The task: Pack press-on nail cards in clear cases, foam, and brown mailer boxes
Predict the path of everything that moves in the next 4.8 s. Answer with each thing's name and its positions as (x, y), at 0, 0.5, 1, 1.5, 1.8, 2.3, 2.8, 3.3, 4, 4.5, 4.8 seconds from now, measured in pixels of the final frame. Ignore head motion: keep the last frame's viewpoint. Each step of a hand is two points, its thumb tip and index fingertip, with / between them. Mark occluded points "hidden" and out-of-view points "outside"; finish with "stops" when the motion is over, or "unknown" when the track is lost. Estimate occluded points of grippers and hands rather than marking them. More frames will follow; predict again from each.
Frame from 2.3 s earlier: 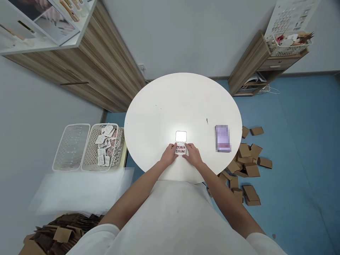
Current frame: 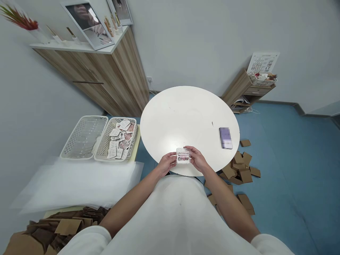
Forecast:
clear case with press-on nail card: (183, 157) (176, 157) (179, 155) (185, 150) (191, 148) (190, 147) (171, 146) (149, 137) (148, 134) stops
left hand: (177, 157)/(178, 154) (169, 159)/(170, 155) (173, 159)/(173, 153) (184, 155)/(183, 153) (189, 152)/(188, 150) (189, 156)/(185, 144) (169, 153)/(165, 143) (148, 143)/(144, 135) (148, 141)/(144, 133) (151, 145)/(142, 137) (153, 159)/(145, 151)
right hand: (189, 152)/(186, 148) (183, 157)/(183, 150) (183, 159)/(185, 152) (191, 152)/(191, 147) (197, 151)/(196, 145) (197, 150)/(196, 142) (175, 151)/(174, 141) (153, 141)/(152, 133) (151, 140)/(151, 131) (153, 146)/(155, 131) (165, 155)/(164, 141)

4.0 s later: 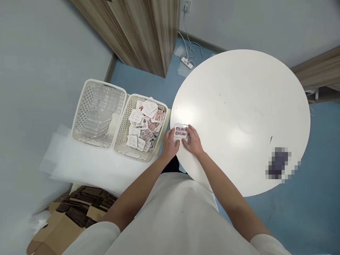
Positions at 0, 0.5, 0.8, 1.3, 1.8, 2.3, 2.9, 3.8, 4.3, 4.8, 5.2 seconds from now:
white foam wrapping sheet: hidden hidden hidden hidden hidden (117, 153) (114, 158) (122, 157) (146, 149) (182, 128) (202, 133)
left hand: (178, 141)/(175, 128) (182, 149)/(174, 136) (184, 169)/(175, 157) (163, 191)/(157, 181) (138, 200)/(130, 191) (118, 176)/(121, 168) (121, 167)/(124, 167) (117, 197)/(123, 198) (145, 191)/(144, 183) (188, 174)/(174, 161) (207, 166)/(198, 154)
right hand: (183, 140)/(185, 127) (186, 151)/(192, 132) (198, 169)/(202, 151) (189, 182)/(186, 169) (152, 200)/(147, 192) (130, 179)/(125, 166) (132, 181)/(120, 179) (112, 195)/(113, 185) (151, 191)/(139, 188) (216, 179)/(213, 166) (244, 162)/(247, 150)

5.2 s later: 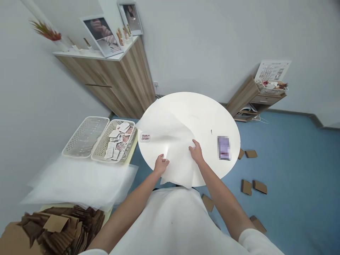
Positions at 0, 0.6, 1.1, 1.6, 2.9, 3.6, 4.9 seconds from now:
clear case with press-on nail card: (145, 137) (145, 137) (145, 137) (145, 137) (145, 137) (166, 141) (185, 155)
white foam wrapping sheet: (173, 145) (181, 146) (183, 149) (184, 149) (184, 149) (184, 149) (183, 151)
left hand: (169, 160)/(163, 155) (170, 156)/(168, 150) (172, 157)/(169, 149) (176, 165)/(176, 156) (140, 141)/(139, 137) (160, 145)/(160, 140) (179, 177)/(180, 167)
right hand: (191, 147)/(193, 139) (193, 151)/(196, 143) (190, 165)/(191, 155) unknown

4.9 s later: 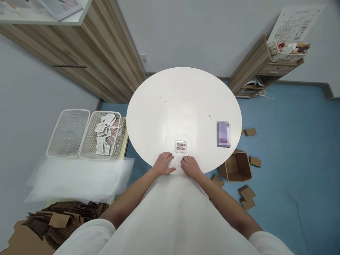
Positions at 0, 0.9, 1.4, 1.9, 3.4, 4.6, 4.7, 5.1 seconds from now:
white foam wrapping sheet: (180, 138) (183, 134) (184, 134) (183, 133) (172, 139) (170, 141) stops
left hand: (175, 169)/(175, 159) (169, 146)/(168, 148) (172, 148)/(180, 145) (175, 156)/(178, 149) (158, 148)/(156, 150) (165, 155)/(166, 145) (166, 156)/(167, 148) (161, 151)/(162, 149)
right hand: (183, 167)/(182, 165) (192, 148)/(191, 148) (189, 149)/(183, 147) (183, 156)/(182, 150) (179, 143)/(174, 141) (170, 155)/(166, 146) (172, 154)/(168, 148) (169, 150)/(168, 147)

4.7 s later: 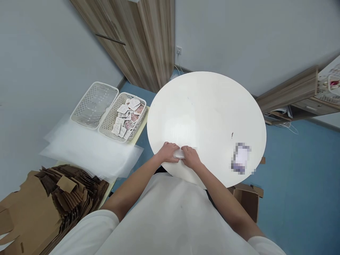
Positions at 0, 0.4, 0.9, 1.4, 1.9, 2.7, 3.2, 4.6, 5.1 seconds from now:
left hand: (178, 160)/(181, 151) (175, 153)/(176, 151) (167, 146)/(165, 148) (167, 147)/(165, 145) (171, 150)/(173, 141) (176, 162)/(176, 154) (169, 150)/(167, 151) (171, 153)/(175, 142) (172, 151)/(172, 145)
right hand: (183, 159)/(181, 152) (183, 154)/(182, 151) (188, 144)/(188, 145) (189, 144)/(190, 140) (186, 151)/(186, 143) (183, 164)/(182, 156) (185, 148)/(185, 149) (181, 155)/(180, 144) (179, 153)/(178, 147)

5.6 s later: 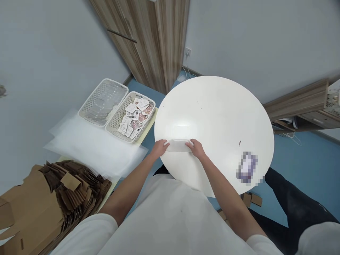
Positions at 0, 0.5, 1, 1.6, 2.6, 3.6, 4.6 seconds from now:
white foam wrapping sheet: (179, 143) (182, 142) (180, 141) (177, 139) (169, 143) (167, 146) (176, 146)
left hand: (170, 144)/(168, 147) (177, 149)/(178, 141) (176, 152)/(181, 146) (178, 153)/(181, 144) (162, 152)/(157, 148) (171, 163)/(173, 156) (173, 158)/(178, 148)
right hand: (187, 143)/(188, 144) (189, 147)/(197, 138) (189, 146)/(193, 143) (184, 146)/(183, 144) (176, 154)/(177, 142) (169, 151)/(171, 144) (173, 161)/(176, 147)

